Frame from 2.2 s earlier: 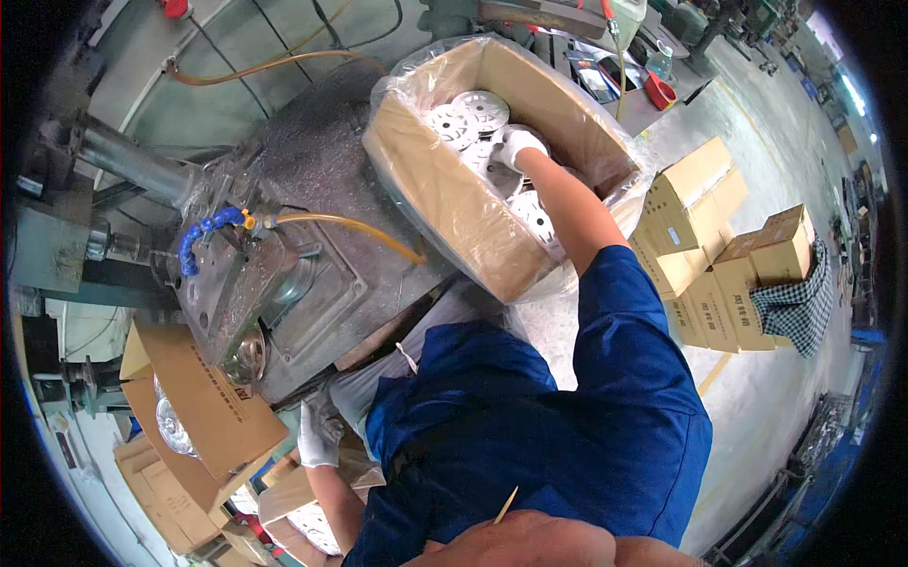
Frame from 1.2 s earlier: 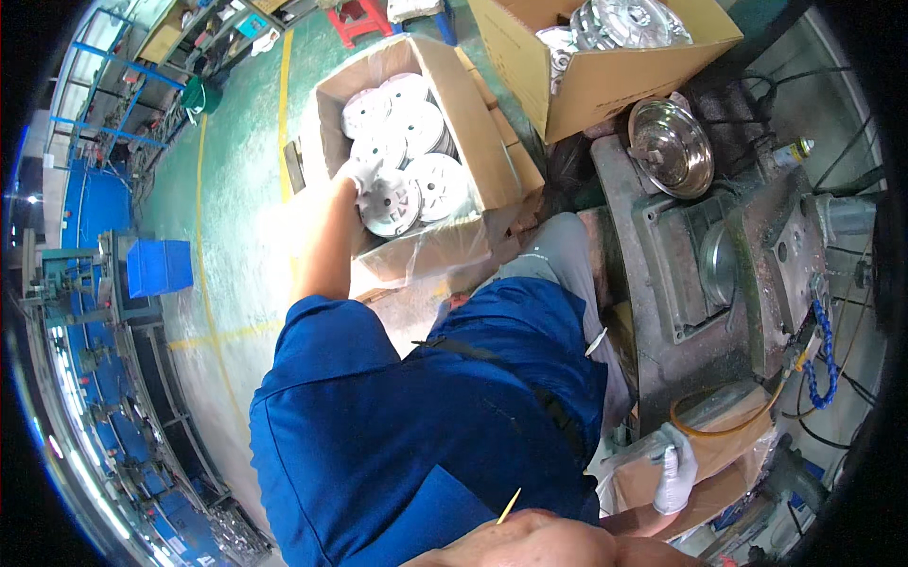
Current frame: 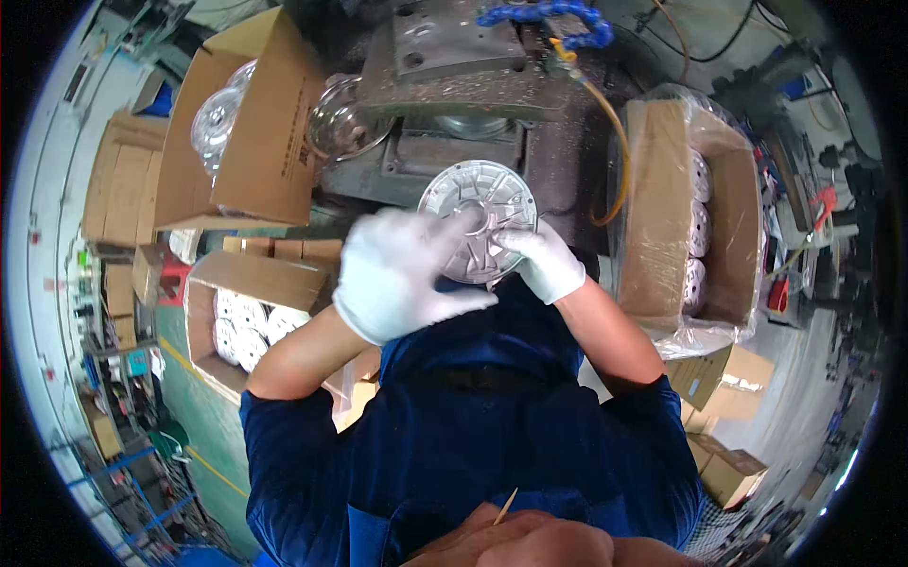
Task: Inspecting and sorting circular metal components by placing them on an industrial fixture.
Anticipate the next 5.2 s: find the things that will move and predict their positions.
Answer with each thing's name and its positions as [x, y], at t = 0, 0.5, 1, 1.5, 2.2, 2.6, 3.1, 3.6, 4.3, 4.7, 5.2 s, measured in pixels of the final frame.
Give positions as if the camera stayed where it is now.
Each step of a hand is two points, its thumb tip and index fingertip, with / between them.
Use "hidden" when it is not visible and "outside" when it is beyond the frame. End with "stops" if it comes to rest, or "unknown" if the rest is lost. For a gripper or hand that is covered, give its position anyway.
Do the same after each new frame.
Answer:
round silver metal disc: [478, 220] [420, 162] [437, 33] [436, 35] [434, 34] [436, 34] [439, 35] [438, 35] [434, 32] [438, 28] [308, 211]
left hand: [475, 296]/[466, 222] [418, 140]/[394, 124] [426, 11]/[395, 10] [442, 19]/[395, 25] [442, 18]/[402, 22] [437, 21]/[405, 23] [435, 23]/[405, 22] [438, 19]/[406, 20] [436, 2]/[393, 16] outside/[391, 6] [318, 176]/[349, 165]
right hand: [500, 234]/[481, 217] [518, 232]/[499, 211] [544, 275]/[533, 277] [530, 273]/[525, 272] [525, 285]/[524, 281] [555, 262]/[542, 266] [566, 255]/[546, 260] [568, 255]/[547, 260] [573, 254]/[553, 258] [575, 255]/[555, 257] [547, 278]/[541, 265]

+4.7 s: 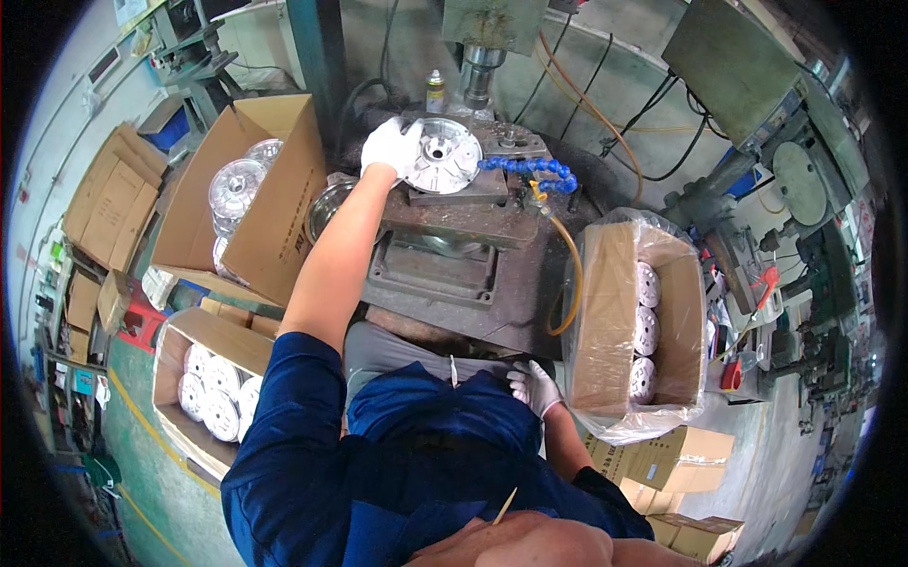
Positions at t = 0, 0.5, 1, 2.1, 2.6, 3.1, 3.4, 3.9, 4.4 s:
round silver metal disc: [440, 155] [313, 295] [594, 341] hidden hidden hidden hidden hidden hidden
round silver metal disc: hidden hidden hidden hidden [227, 411] [230, 412] [225, 397] [248, 314] [474, 344]
left hand: [420, 123]/[405, 126] [327, 267]/[354, 264] [437, 325]/[442, 337] [213, 347]/[219, 345] [211, 411]/[228, 419] [210, 410]/[223, 411] [206, 406]/[213, 406] [213, 329]/[222, 316] [414, 304]/[400, 246]
right hand: [534, 360]/[515, 363] [508, 377]/[503, 367] [639, 351]/[642, 333] [662, 362]/[671, 341] [540, 362]/[542, 358] [544, 355]/[546, 345] [543, 356]/[541, 347] [489, 357]/[474, 360] [489, 318]/[477, 308]

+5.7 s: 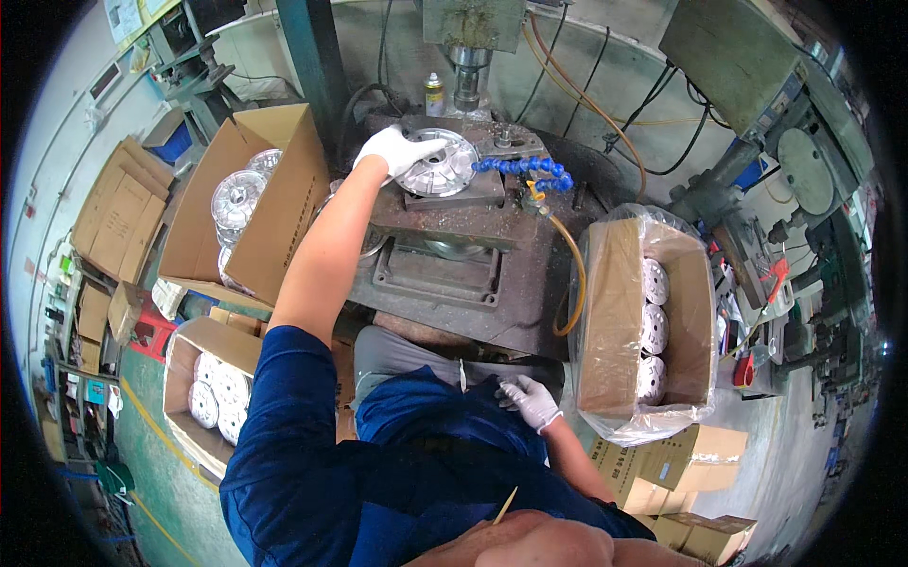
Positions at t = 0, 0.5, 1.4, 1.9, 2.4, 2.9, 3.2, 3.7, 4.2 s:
left hand: [442, 146]/[402, 137] [435, 146]/[400, 150] stops
right hand: [503, 386]/[500, 385] [506, 382]/[508, 377] [504, 385]/[512, 378] [503, 385]/[512, 379] [504, 387]/[513, 380] [518, 367]/[514, 369] [526, 363]/[518, 367] stops

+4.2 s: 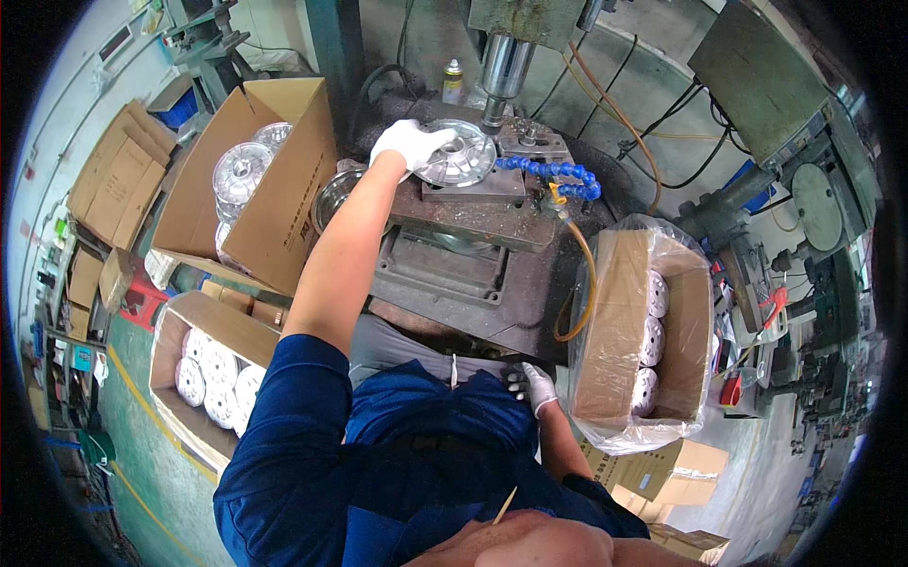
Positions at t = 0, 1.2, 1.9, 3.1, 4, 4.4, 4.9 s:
round silver metal disc: [455, 153] [303, 273] [692, 315] hidden hidden hidden hidden
round silver metal disc: hidden hidden hidden hidden [267, 392] [230, 389] [425, 330]
left hand: [450, 137]/[421, 137] [325, 266]/[357, 259] [426, 318]/[433, 340] [250, 333]/[263, 332] [242, 383]/[231, 381] [208, 380]/[211, 369] [392, 329]/[402, 315]
right hand: [525, 363]/[516, 366] [507, 383]/[503, 373] [702, 330]/[699, 327] [677, 310]/[674, 302] [542, 362]/[535, 347] [545, 370]/[534, 355] [420, 341]/[387, 353]

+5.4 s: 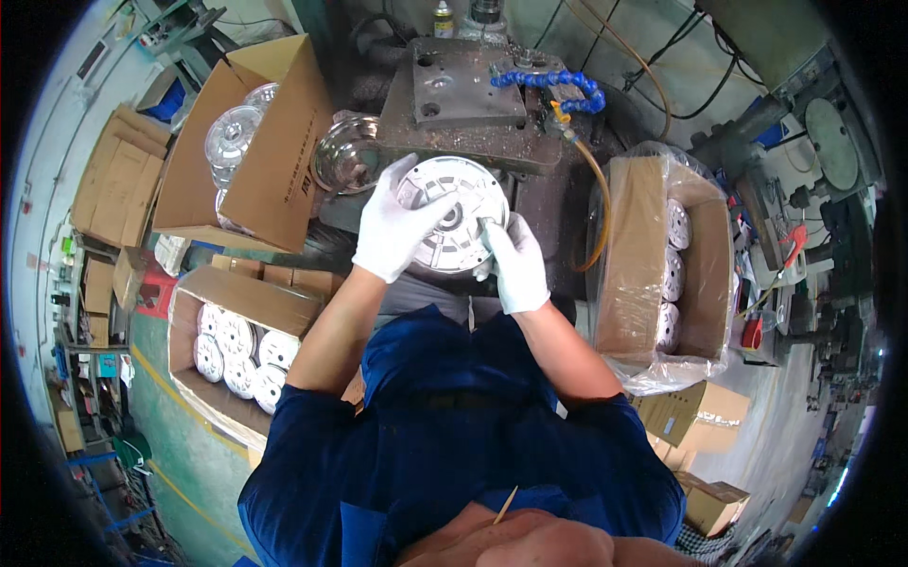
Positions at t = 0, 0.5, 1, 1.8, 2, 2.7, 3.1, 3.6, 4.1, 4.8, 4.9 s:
round silver metal disc: [450, 214] [441, 81] [443, 85] [445, 86] [447, 87] [450, 85] [450, 85] [448, 85] [446, 83] [359, 180] [366, 184]
left hand: [445, 199]/[417, 162] [442, 61]/[403, 59] [444, 65]/[412, 76] [446, 66]/[414, 75] [444, 69]/[409, 71] [442, 67]/[408, 71] [446, 68]/[411, 73] [445, 67]/[410, 72] [443, 58]/[406, 64] [329, 155]/[340, 155] [333, 157]/[344, 158]
right hand: [488, 223]/[482, 220] [498, 302]/[490, 303] [509, 302]/[504, 302] [502, 316]/[504, 313] [507, 307]/[501, 312] [523, 295]/[509, 305] [526, 295]/[510, 304] [527, 294]/[511, 303] [529, 294]/[514, 301] [519, 306]/[511, 302] [519, 301]/[509, 296]

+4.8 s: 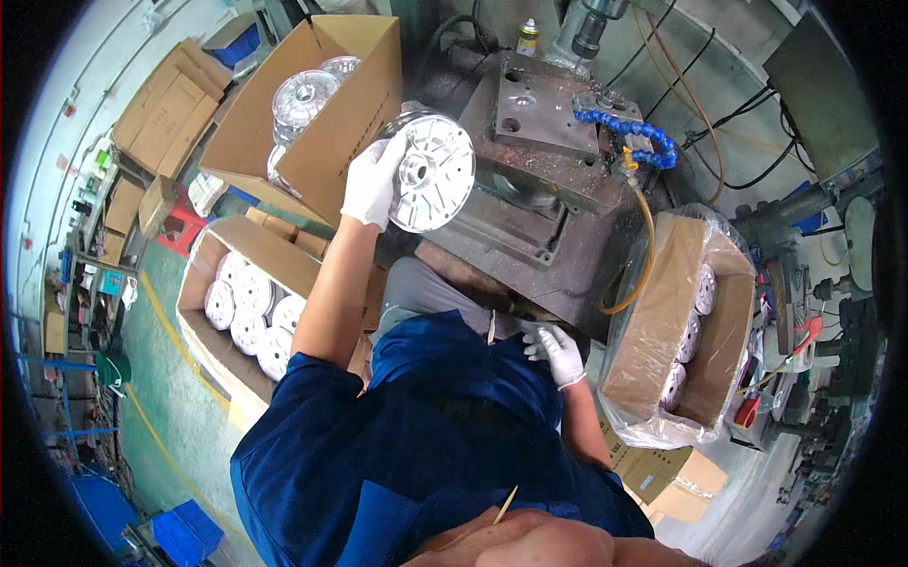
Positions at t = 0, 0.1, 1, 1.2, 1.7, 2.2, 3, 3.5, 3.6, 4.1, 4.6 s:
round silver metal disc: [424, 173] [430, 179] [484, 296] [575, 329] [687, 333] [676, 327] hidden hidden hidden hidden hidden
round silver metal disc: [253, 291] [253, 291] [253, 291] [253, 291] [253, 291] [253, 291] [253, 291] [253, 291] [250, 292] [211, 286] [462, 288]
left hand: [402, 142]/[410, 144] [405, 144]/[414, 148] [502, 249]/[515, 258] [529, 270]/[520, 296] [452, 229]/[458, 250] [391, 238]/[401, 252] [203, 306]/[215, 299] [240, 301]/[244, 304] [239, 296]/[239, 298] [209, 298]/[209, 290] [421, 291]/[432, 270]
right hand: [541, 332]/[533, 326] [543, 328]/[534, 320] [539, 337]/[566, 293] [608, 348]/[616, 326] [697, 346]/[693, 346] [679, 343]/[672, 348] [595, 347]/[587, 334] [570, 323]/[567, 312] [566, 326]/[565, 315] [569, 333]/[563, 322] [513, 258]/[463, 261]

